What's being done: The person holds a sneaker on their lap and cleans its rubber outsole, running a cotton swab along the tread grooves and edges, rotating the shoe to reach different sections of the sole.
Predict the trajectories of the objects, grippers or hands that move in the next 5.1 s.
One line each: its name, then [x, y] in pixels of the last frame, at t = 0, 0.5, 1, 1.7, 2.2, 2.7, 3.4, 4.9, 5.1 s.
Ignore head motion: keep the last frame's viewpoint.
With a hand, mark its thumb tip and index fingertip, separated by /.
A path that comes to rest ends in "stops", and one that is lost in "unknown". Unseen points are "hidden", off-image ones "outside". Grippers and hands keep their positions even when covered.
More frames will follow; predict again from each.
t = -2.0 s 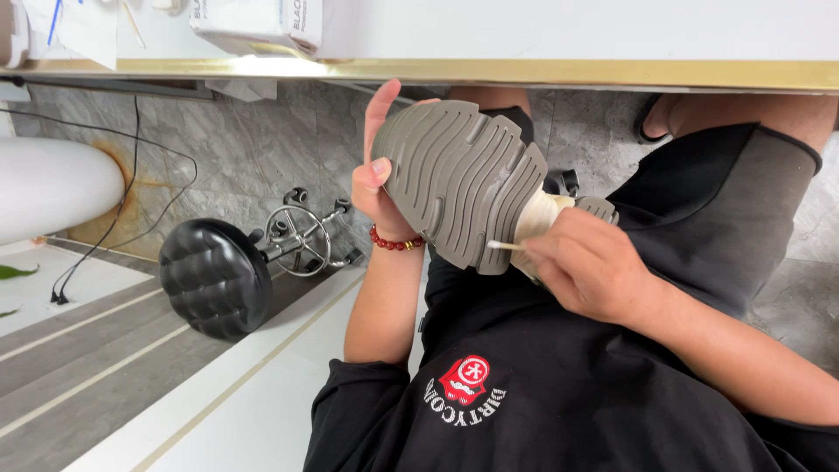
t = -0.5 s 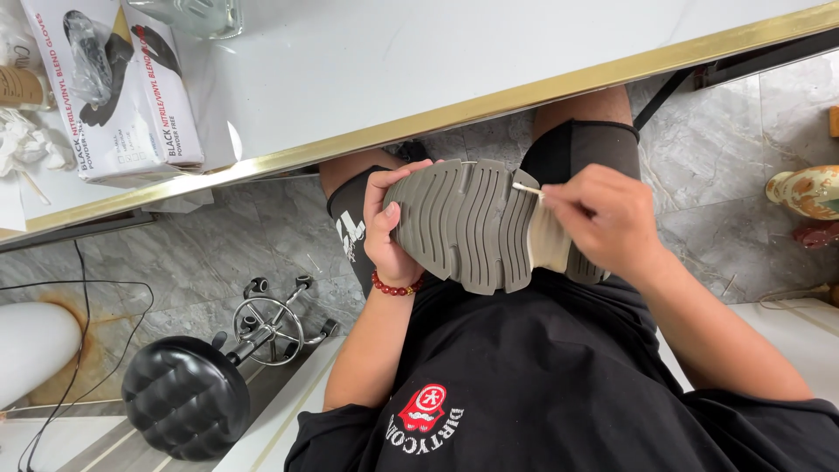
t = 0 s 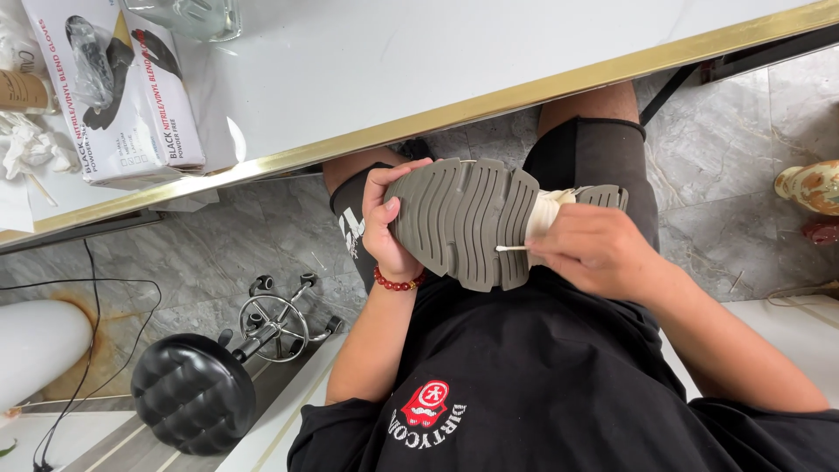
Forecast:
sneaker with gray grooved sole: [501, 224] [499, 222] [497, 217] [493, 208] [491, 210] [490, 228] [495, 230] [499, 222] [498, 221]
cotton swab: [526, 248] [523, 223] [524, 269] [519, 253] [518, 261] [527, 193] [530, 191] [532, 209] [533, 199]
left hand: [392, 201]/[407, 174] [382, 196]/[406, 171] [373, 190]/[402, 167] [363, 185]/[392, 162] [365, 188]/[395, 165] [372, 209]/[401, 180] [372, 211]/[401, 184] [373, 198]/[403, 171] [373, 198]/[406, 170]
right hand: [536, 250]/[537, 245] [532, 238]/[541, 238] [539, 270]/[533, 263] [534, 265]/[530, 260] [532, 268]/[526, 261] [536, 197]/[535, 191] [540, 193]/[537, 188] [549, 211]/[547, 209] [548, 211]/[549, 212]

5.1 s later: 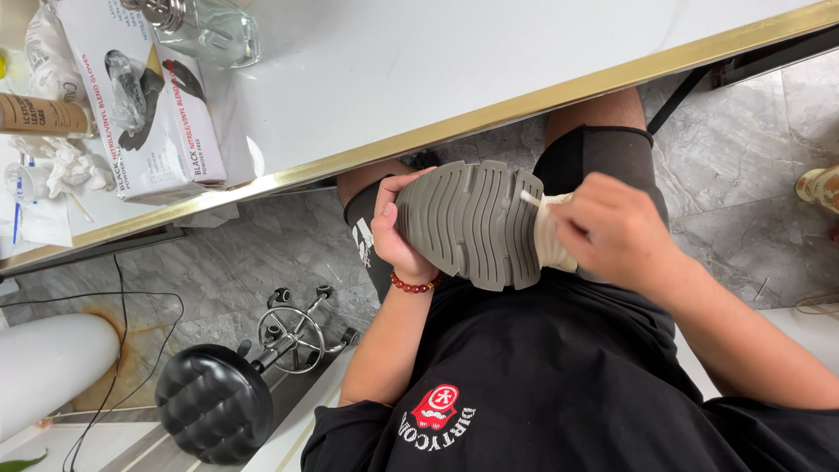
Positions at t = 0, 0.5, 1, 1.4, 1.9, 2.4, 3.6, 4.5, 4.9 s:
sneaker with gray grooved sole: [509, 228] [508, 228] [513, 228] [511, 227] [513, 229] [514, 230] [517, 239] stops
cotton swab: [541, 206] [542, 288] [547, 274] [542, 279] [537, 263] [535, 278] [597, 191] [569, 210] [576, 201]
left hand: [387, 208]/[418, 180] [385, 207]/[415, 181] [388, 209]/[417, 182] [388, 208]/[417, 182] [396, 210]/[423, 184] [393, 208]/[422, 181] [411, 229]/[429, 198] [411, 228]/[431, 196] [418, 235]/[433, 202]
right hand: [557, 217]/[558, 218] [559, 297]/[563, 294] [560, 277]/[556, 270] [551, 284]/[548, 279] [545, 268]/[539, 262] [544, 285]/[539, 278] [603, 192]/[606, 205] [561, 203]/[562, 201] [563, 199]/[568, 196]

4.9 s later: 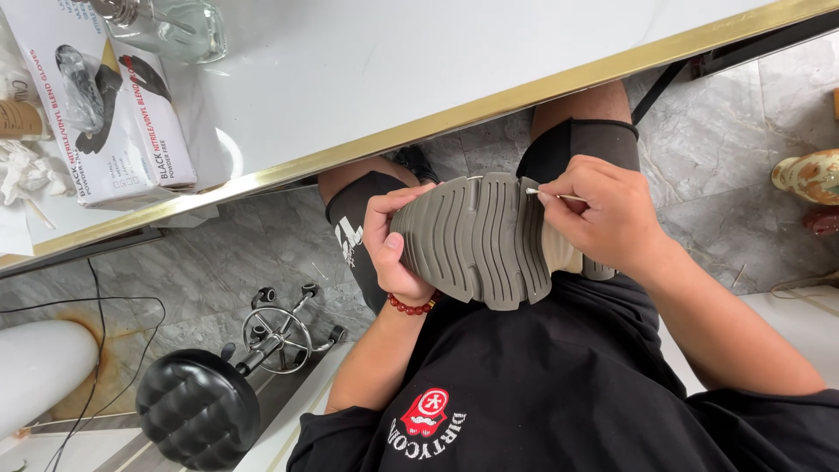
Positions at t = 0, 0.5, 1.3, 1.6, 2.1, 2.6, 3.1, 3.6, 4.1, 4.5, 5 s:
cotton swab: [557, 195] [538, 253] [531, 282] [548, 292] [545, 296] [543, 215] [546, 196] [541, 200] [539, 197] [543, 193] [544, 253]
left hand: [398, 238]/[412, 203] [388, 237]/[409, 199] [386, 235]/[408, 206] [384, 232]/[405, 201] [381, 225]/[406, 198] [390, 236]/[406, 206] [387, 233]/[403, 203] [382, 232]/[402, 203] [388, 236]/[406, 203] [396, 230]/[412, 201] [403, 227]/[425, 199]
right hand: [545, 194]/[549, 192] [535, 258]/[541, 256] [541, 294]/[546, 288] [544, 305]/[546, 296] [543, 306]/[550, 302] [532, 210]/[542, 211] [535, 187]/[542, 189] [534, 208]/[546, 212] [541, 213]/[547, 213] [548, 207]/[556, 208] [555, 271]/[550, 260]

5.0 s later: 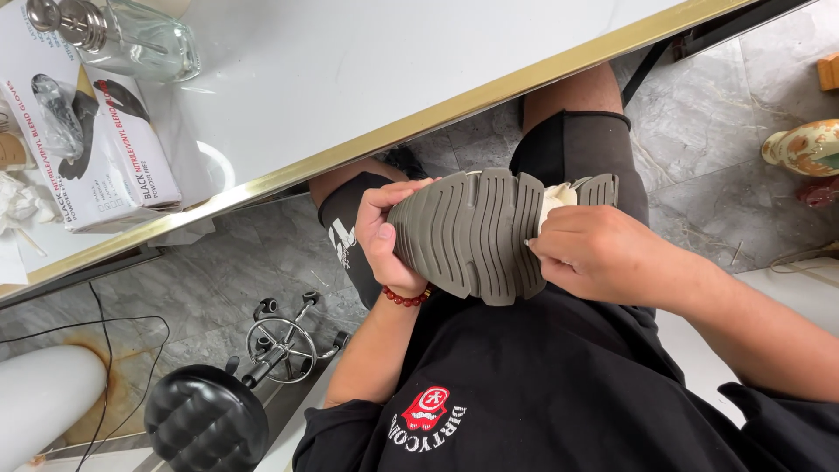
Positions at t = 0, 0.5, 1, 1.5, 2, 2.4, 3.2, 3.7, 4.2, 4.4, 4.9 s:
sneaker with gray grooved sole: [502, 235] [507, 232] [504, 226] [506, 229] [507, 229] [499, 235] [470, 226] [442, 233] [406, 224] [396, 214] [421, 206]
cotton swab: [532, 243] [544, 281] [568, 269] [550, 261] [545, 210] [564, 164] [585, 155] [497, 83] outside outside [385, 60]
left hand: [388, 227]/[408, 197] [388, 219]/[410, 191] [388, 218]/[406, 190] [396, 225]/[414, 193] [406, 233]/[412, 200] [407, 234]/[410, 202] [358, 240]/[370, 208] [341, 252]/[353, 221] [327, 241]/[338, 207] [316, 236]/[330, 202] [318, 224]/[336, 194]
right hand: [545, 260]/[538, 249] [561, 298]/[566, 293] [560, 280]/[563, 275] [557, 269]/[559, 266] [548, 210]/[552, 212] [572, 167]/[575, 174] [589, 138]/[588, 153] [493, 55]/[497, 65] outside outside outside

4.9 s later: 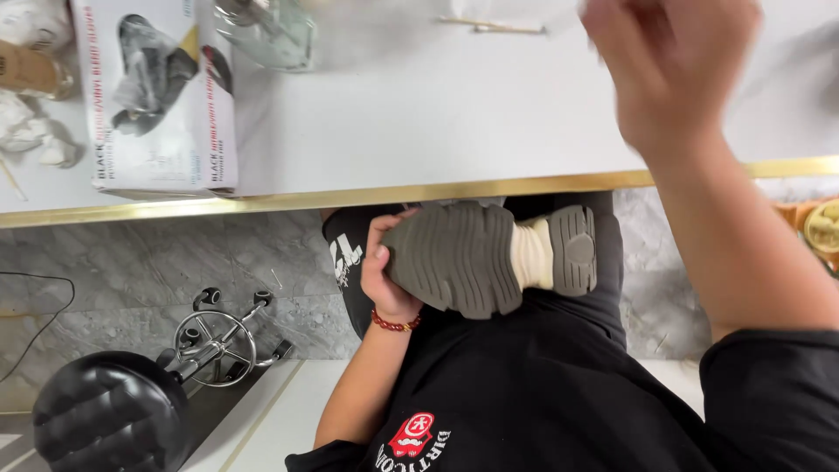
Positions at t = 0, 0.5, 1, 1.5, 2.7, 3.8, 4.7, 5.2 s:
sneaker with gray grooved sole: [488, 258] [508, 274] [517, 282] [520, 287] [522, 284] [521, 282] [527, 289] [529, 287]
cotton swab: [511, 122] [567, 246] [572, 263] [580, 260] [570, 333] [572, 293] [589, 272] [596, 266]
left hand: [381, 246]/[402, 221] [402, 244]/[432, 219] [407, 255]/[436, 228] [414, 264]/[443, 238] [412, 256]/[442, 229] [415, 257]/[444, 232] [423, 266]/[453, 237] [422, 262]/[452, 235]
right hand: [595, 26]/[594, 44] [566, 246]/[567, 243] [557, 256]/[561, 255] [560, 263]/[565, 263] [554, 325]/[556, 323] [553, 293]/[565, 297] [572, 258]/[580, 262] [577, 262]/[580, 264]

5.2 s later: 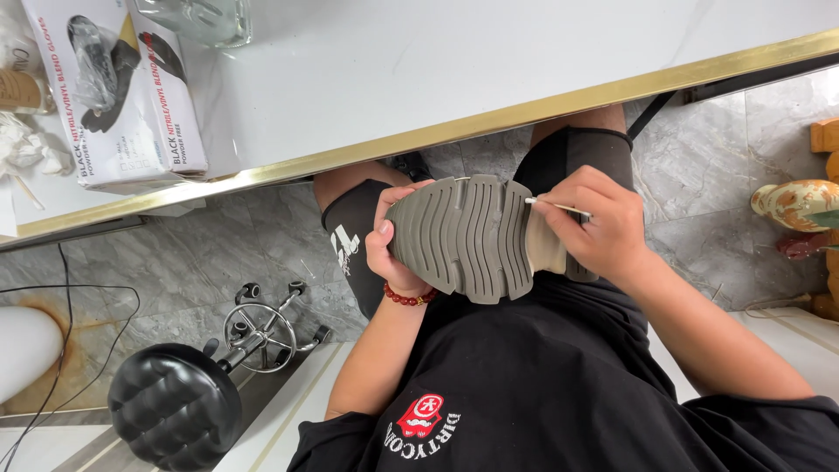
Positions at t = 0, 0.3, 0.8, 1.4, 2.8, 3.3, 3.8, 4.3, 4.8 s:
sneaker with gray grooved sole: [496, 239] [495, 240] [494, 251] [498, 257] [482, 260] [482, 254] [473, 265] [488, 253] [489, 243]
cotton swab: [558, 206] [570, 212] [565, 197] hidden hidden [517, 213] [502, 221] [512, 228] [522, 288]
left hand: [383, 226]/[411, 195] [385, 224]/[411, 194] [441, 323]/[413, 205] [446, 322]/[417, 211] [442, 321]/[416, 225] [440, 316]/[439, 232] [433, 318]/[431, 251] [436, 305]/[437, 232] [435, 298]/[427, 216]
right hand: [538, 206]/[541, 206] [554, 206]/[557, 208] [553, 197]/[553, 193] [821, 146]/[800, 137] unknown

